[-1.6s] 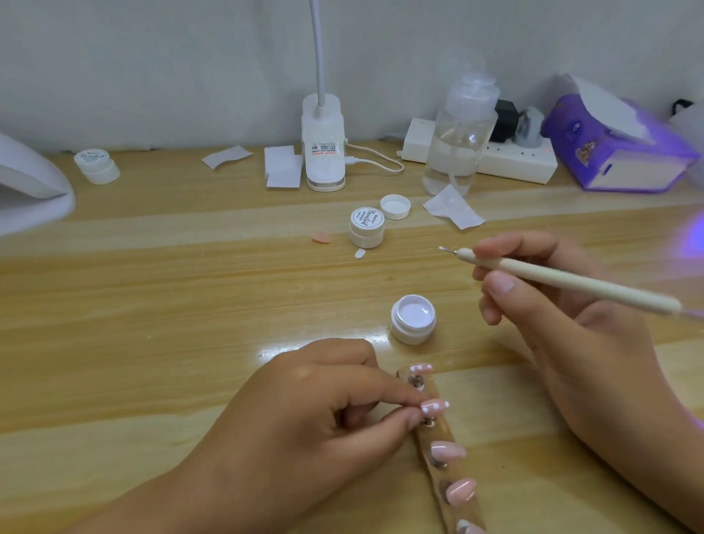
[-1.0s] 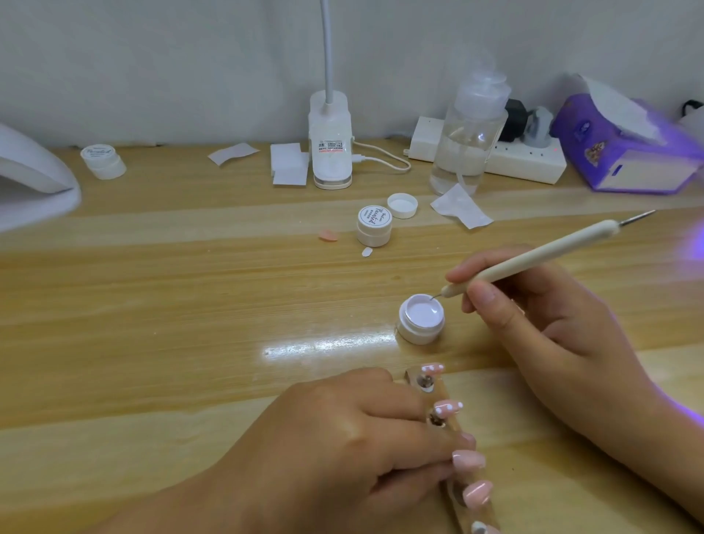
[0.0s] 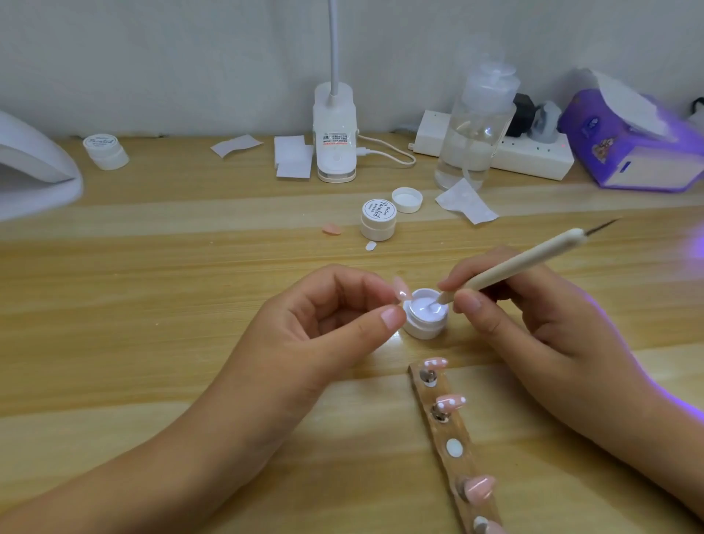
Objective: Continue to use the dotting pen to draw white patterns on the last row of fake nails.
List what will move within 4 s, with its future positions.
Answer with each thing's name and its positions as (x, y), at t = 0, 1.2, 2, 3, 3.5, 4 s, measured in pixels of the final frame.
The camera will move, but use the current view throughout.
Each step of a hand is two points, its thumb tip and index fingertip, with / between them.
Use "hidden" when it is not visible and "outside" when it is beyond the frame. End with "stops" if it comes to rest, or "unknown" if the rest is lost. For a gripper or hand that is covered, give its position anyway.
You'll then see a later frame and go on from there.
cream dotting pen: (515, 264) (562, 287) (558, 289) (555, 291) (578, 260) (530, 262)
pink fake nail on metal stand: (399, 292) (431, 338) (431, 338) (431, 339) (429, 336) (417, 317)
left hand: (399, 324)/(403, 305) (431, 358)/(445, 351) (428, 360)/(447, 353) (431, 359)/(446, 356) (432, 357)/(443, 351) (417, 341)/(437, 330)
right hand: (456, 298)/(441, 289) (524, 316)/(491, 309) (522, 311)/(485, 304) (502, 332)/(488, 310) (494, 270)/(495, 260) (467, 293)/(457, 294)

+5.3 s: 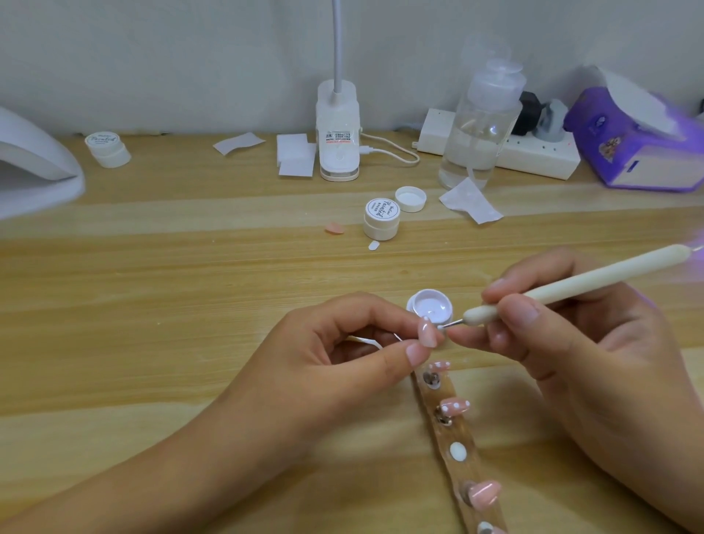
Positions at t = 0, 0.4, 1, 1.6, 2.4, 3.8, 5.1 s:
cream dotting pen: (576, 284) (573, 285) (570, 287) (565, 287) (577, 284) (529, 276) (586, 277)
pink fake nail on metal stand: (428, 333) (428, 334) (427, 334) (426, 334) (429, 334) (426, 325) (439, 324)
left hand: (431, 359)/(442, 346) (428, 358)/(441, 346) (432, 354)/(442, 343) (429, 356)/(436, 344) (434, 361)/(438, 350) (431, 352)/(438, 339) (448, 355)/(455, 336)
right hand: (526, 315)/(497, 304) (526, 315)/(502, 303) (524, 316)/(503, 306) (523, 319)/(493, 306) (526, 308)/(493, 304) (473, 291)/(451, 297) (517, 303)/(507, 292)

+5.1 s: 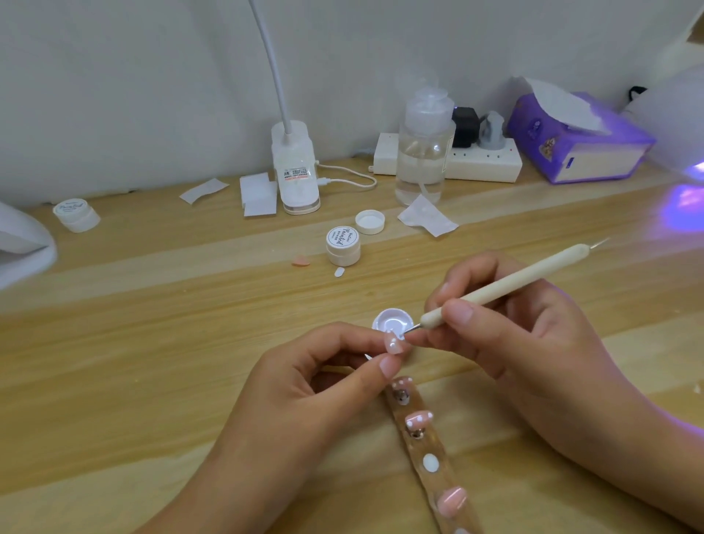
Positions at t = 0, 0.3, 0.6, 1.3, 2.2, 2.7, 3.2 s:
cream dotting pen: (506, 285) (497, 291) (496, 293) (493, 297) stops
left hand: (402, 373)/(410, 353) (408, 374)/(405, 355) (399, 377)/(405, 362) stops
right hand: (452, 317)/(445, 307) (460, 323)/(440, 313) (445, 320)/(443, 317) (444, 328)/(438, 325) (442, 329)/(435, 328) (443, 328)/(436, 327) (446, 332)/(437, 328)

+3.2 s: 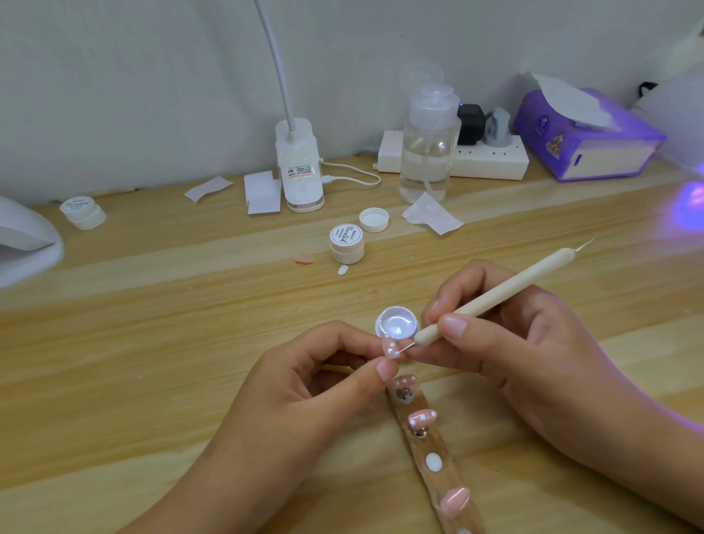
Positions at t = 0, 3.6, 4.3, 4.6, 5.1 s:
cream dotting pen: (495, 295) (501, 242) (464, 281) (461, 285) (523, 282)
pink fake nail on metal stand: (391, 349) (447, 464) stops
pink fake nail on metal stand: (453, 502) (382, 382) (365, 330) (370, 330) (372, 338)
left hand: (398, 373)/(404, 361) (400, 426)/(427, 414) (374, 358)/(381, 338) (373, 355)/(383, 336) (380, 358)/(395, 340)
right hand: (450, 331)/(440, 326) (447, 272)/(434, 265) (416, 312)/(406, 315) (416, 316)/(404, 317) (451, 301)/(451, 286)

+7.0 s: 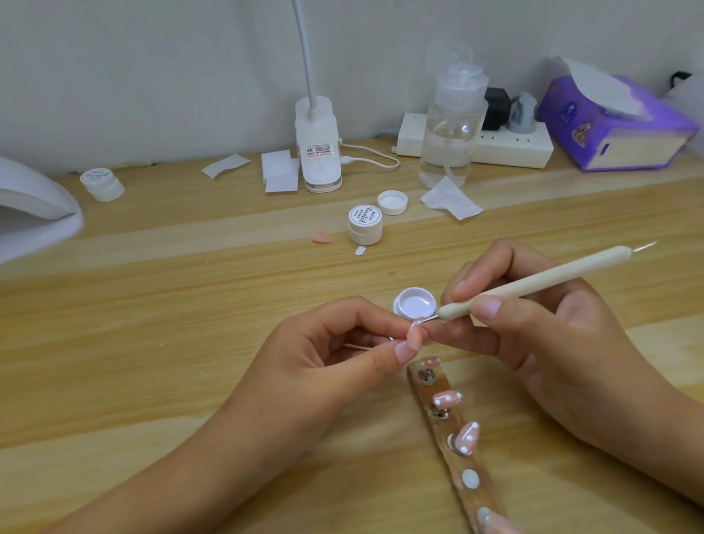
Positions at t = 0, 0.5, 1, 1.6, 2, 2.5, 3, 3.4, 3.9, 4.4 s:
cream dotting pen: (536, 283) (535, 282) (534, 240) (493, 265) (487, 265) (533, 226) (548, 267) (539, 281) (572, 321) (569, 330)
pink fake nail on metal stand: (414, 337) (415, 337) (409, 328) (399, 319) (396, 317) (400, 319) (405, 321) (407, 327) (407, 329) (413, 333)
left hand: (432, 362)/(426, 347) (421, 355)/(424, 344) (416, 348)/(417, 338) (416, 343)/(415, 336) (413, 342)/(414, 333) (409, 340)/(413, 332) (414, 353)/(417, 335) (416, 355)/(416, 344) (417, 356)/(414, 346) (424, 362)/(420, 350)
right hand: (479, 305)/(469, 305) (480, 306)/(471, 304) (479, 261)/(468, 253) (448, 280)/(433, 288) (445, 282)/(430, 289) (495, 239)/(473, 238) (488, 298)/(495, 282) (485, 299)/(479, 299) (470, 318)/(490, 303) (469, 323)/(497, 318)

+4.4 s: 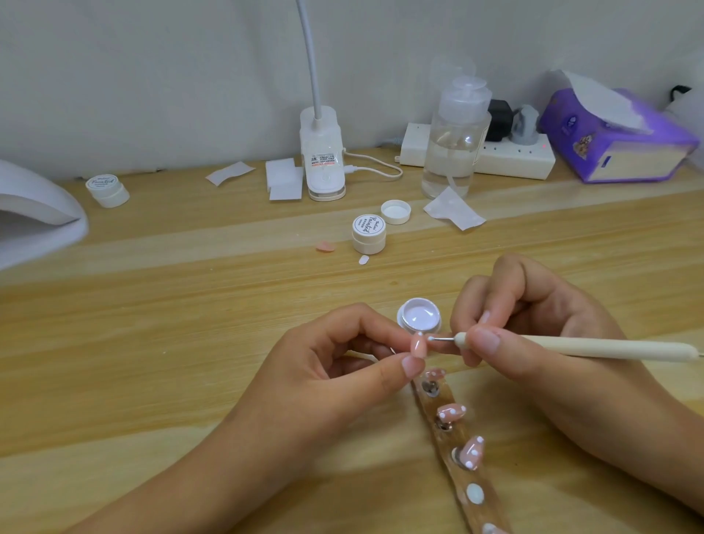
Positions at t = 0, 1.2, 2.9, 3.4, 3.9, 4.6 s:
cream dotting pen: (575, 347) (567, 350) hidden hidden (566, 340) (506, 267)

